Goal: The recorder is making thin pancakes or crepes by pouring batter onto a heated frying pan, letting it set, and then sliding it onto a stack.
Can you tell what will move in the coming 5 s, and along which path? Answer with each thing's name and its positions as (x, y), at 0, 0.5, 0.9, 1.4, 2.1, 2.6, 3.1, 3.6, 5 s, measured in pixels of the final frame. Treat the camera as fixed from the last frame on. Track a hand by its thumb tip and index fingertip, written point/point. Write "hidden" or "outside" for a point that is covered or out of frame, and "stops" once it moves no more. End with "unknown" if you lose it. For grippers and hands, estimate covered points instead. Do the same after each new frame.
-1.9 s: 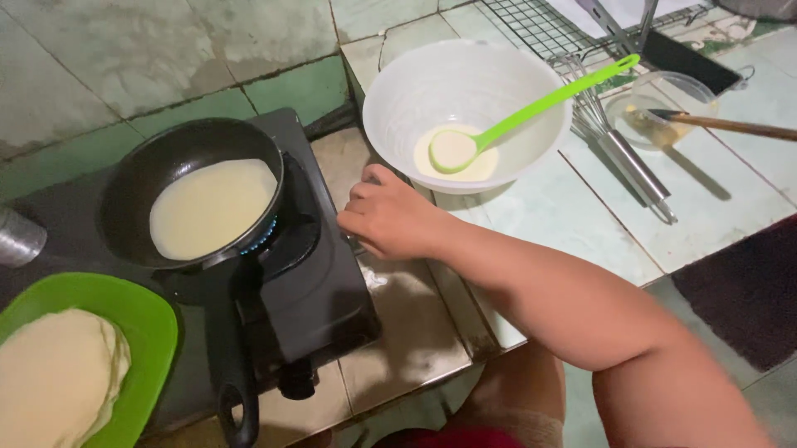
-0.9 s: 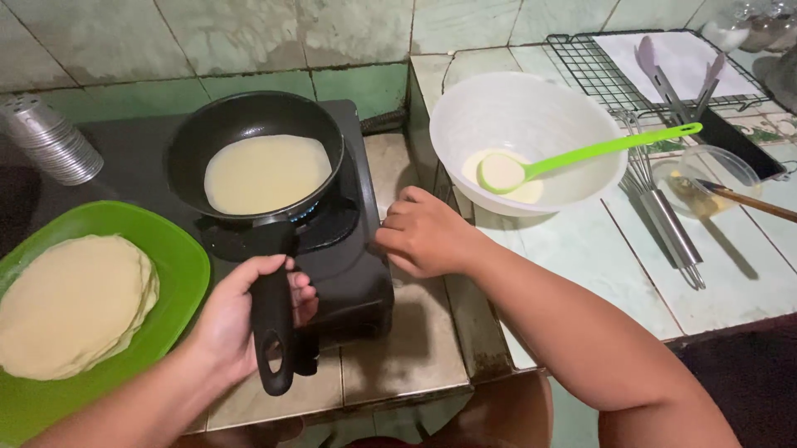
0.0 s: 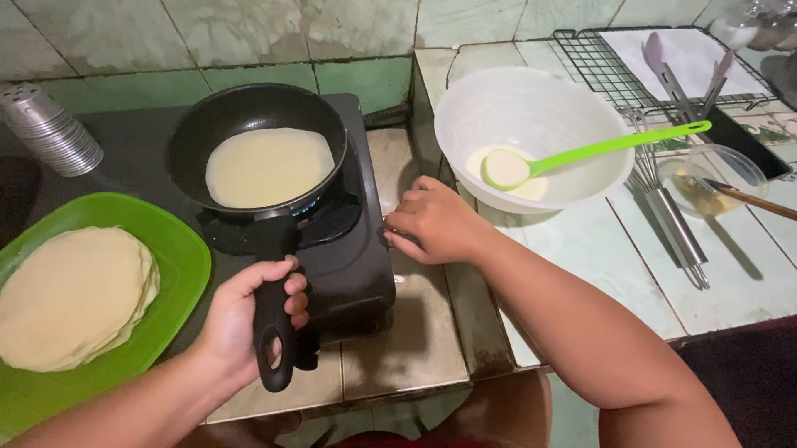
black frying pan: (258, 152) (258, 153) (256, 154) (257, 153) (257, 152) (257, 153) (257, 153) (256, 152) outside
left hand: (283, 264)/(287, 270) (284, 264)/(285, 270) (281, 265)/(278, 278) (282, 268)/(283, 271) (283, 268)/(285, 270) (282, 269)/(285, 269) (271, 258)/(287, 268) (268, 246)/(249, 274) outside

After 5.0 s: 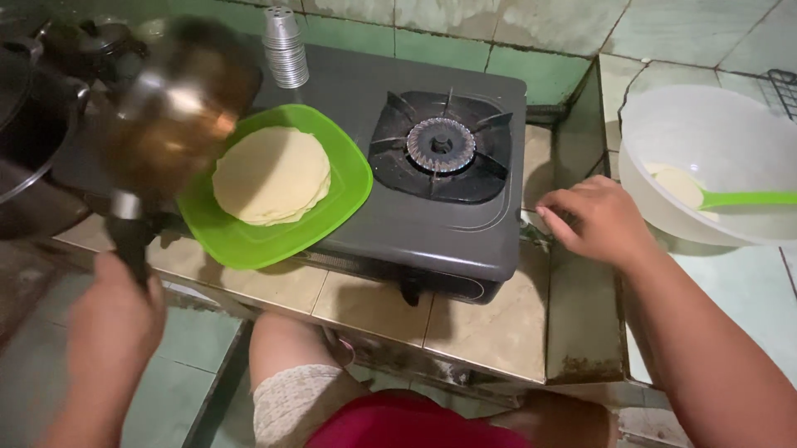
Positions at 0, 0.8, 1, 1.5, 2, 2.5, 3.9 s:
black frying pan: (174, 115) (242, 138) (241, 126) (201, 52) (439, 34) (494, 44) (540, 127)
green plastic ladle: (753, 198) (753, 198) (753, 198) (753, 198) (753, 198) (753, 198) outside
left hand: (151, 276)/(118, 275) (167, 272)/(152, 271) (174, 267)/(151, 263) (223, 234)/(192, 234) (441, 216)/(430, 217) (525, 191)/(511, 203) (496, 245)/(480, 254)
right hand: (544, 212)/(545, 206) (551, 213)/(552, 208) (551, 213)/(552, 208) (560, 212)/(561, 207) (782, 177)/(772, 184) outside outside

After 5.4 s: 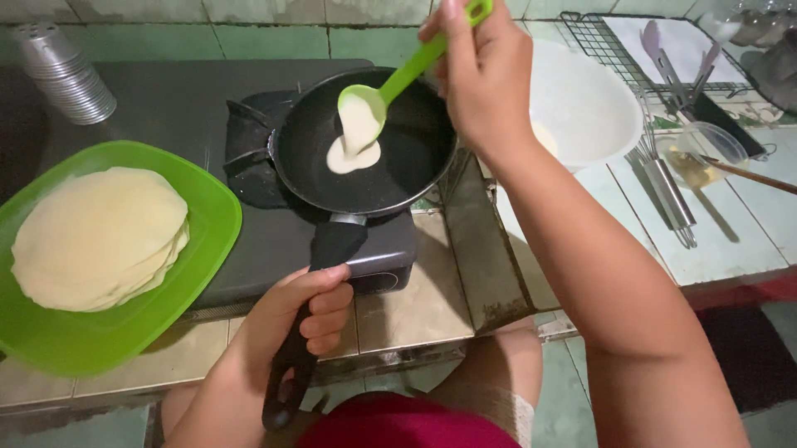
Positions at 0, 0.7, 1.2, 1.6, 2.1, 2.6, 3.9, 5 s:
black frying pan: (364, 143) (345, 90) (350, 91) (342, 98) (314, 93) (310, 78) (325, 84) (326, 77)
green plastic ladle: (411, 68) (415, 56) (436, 84) (426, 69) (390, 40) (369, 18) (406, 14) outside
left hand: (339, 268)/(317, 295) (331, 254)/(308, 275) (324, 221)/(294, 250) (319, 219)/(297, 250) (342, 214)/(325, 256) (344, 212)/(326, 256) (274, 212)/(258, 261) (327, 207)/(321, 240)
right hand: (456, 1)/(445, 28) (488, 13)/(472, 28) (487, 65)/(472, 81) (469, 64)/(461, 69) (418, 60)/(417, 55) (395, 28)/(394, 19) outside outside

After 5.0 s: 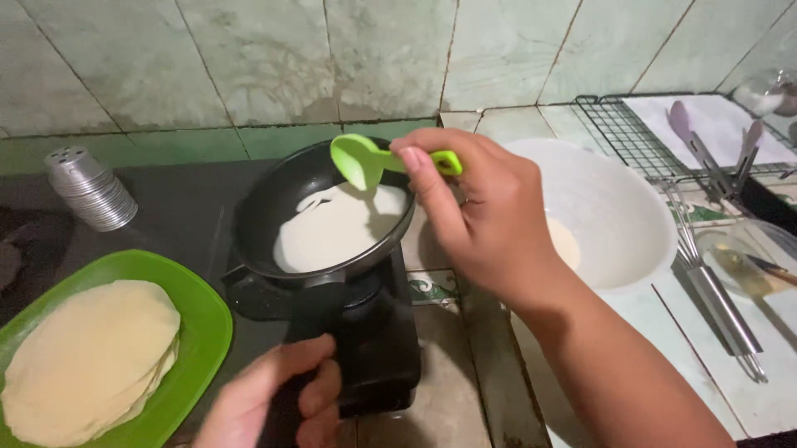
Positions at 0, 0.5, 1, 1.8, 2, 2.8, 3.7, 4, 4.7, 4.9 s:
black frying pan: (324, 212) (328, 222) (330, 196) (308, 223) (302, 220) (303, 218) (329, 211) (338, 208) (339, 202) (335, 190)
green plastic ladle: (391, 161) (355, 150) (317, 149) (339, 157) (361, 164) (384, 164) (385, 149) (370, 151) stops
left hand: (319, 347)/(308, 387) (356, 351)/(347, 390) (370, 382)/(375, 370) (263, 347)/(225, 399) (229, 358)/(180, 423) (193, 363)/(168, 408) (330, 382)/(345, 367) (340, 386)/(356, 370) (350, 390)/(361, 373) (353, 385)/(361, 368)
right hand: (409, 157)/(405, 145) (374, 139)/(371, 132) (334, 161)/(327, 142) (371, 163)/(363, 151) (388, 168)/(378, 152) (403, 165)/(392, 150) (412, 155)/(405, 144) (399, 164)/(393, 154) (400, 168)/(392, 153) (407, 163)/(398, 153)

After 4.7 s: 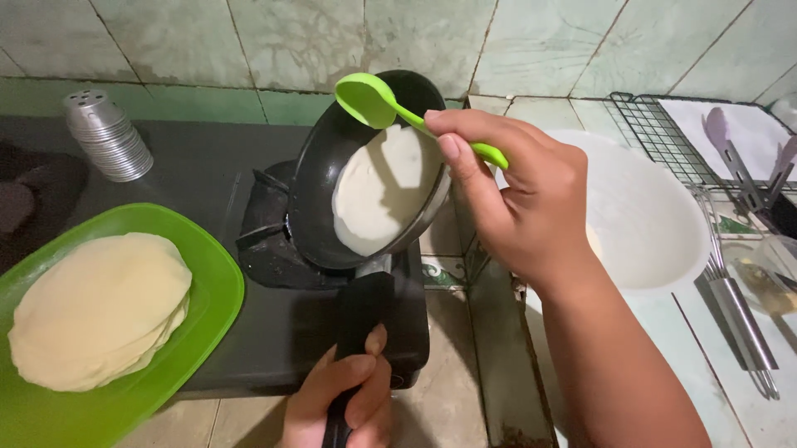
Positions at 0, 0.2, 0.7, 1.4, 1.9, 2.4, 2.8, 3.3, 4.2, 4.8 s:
black frying pan: (369, 172) (366, 159) (341, 113) (290, 179) (311, 200) (316, 196) (330, 202) stops
green plastic ladle: (413, 119) (416, 113) (449, 72) (663, 102) (688, 173) (672, 185) (668, 183) (703, 197) (677, 203) (672, 201)
left hand: (363, 362)/(374, 347) (366, 358)/(374, 342) (379, 339)/(375, 326) (321, 339)/(320, 342) (322, 334)/(316, 344) (267, 307)/(319, 315) (513, 327)/(465, 262) (516, 245)/(502, 182) (517, 258)/(507, 213) (520, 258)/(511, 212)
right hand: (447, 138)/(441, 120) (456, 132)/(448, 121) (567, 83)/(547, 74) outside outside outside/(778, 169) outside/(792, 168) (770, 172)/(793, 173) (751, 200)/(781, 206) (753, 199)/(781, 202)

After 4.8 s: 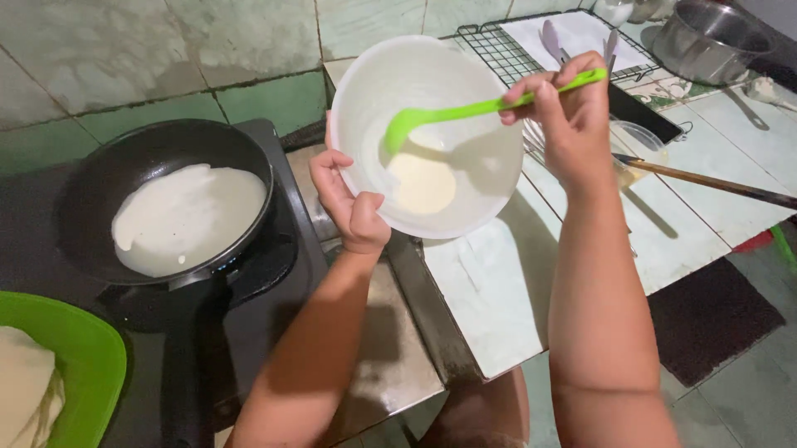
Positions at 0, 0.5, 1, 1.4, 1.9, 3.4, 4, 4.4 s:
green plastic ladle: (482, 108) (483, 106) (493, 101) (463, 136) (452, 149) (492, 133) (477, 146) (477, 146)
white plastic mixing bowl: (426, 137) (423, 134) (420, 133) (417, 131) (406, 130) (438, 139) (432, 140) (432, 140)
left hand: (372, 199)/(347, 158) (371, 200)/(346, 160) (373, 200)/(353, 163) (382, 194)/(364, 166) (385, 195)/(369, 169) (366, 162)/(341, 124) (394, 159)/(408, 146) (372, 154)/(383, 152)
right hand: (536, 87)/(556, 85) (538, 85)/(560, 81) (534, 77)/(559, 79) (476, 103)/(494, 95) (512, 91)/(517, 98) (555, 75)/(553, 88) (442, 146)/(445, 140) (460, 143)/(454, 130)

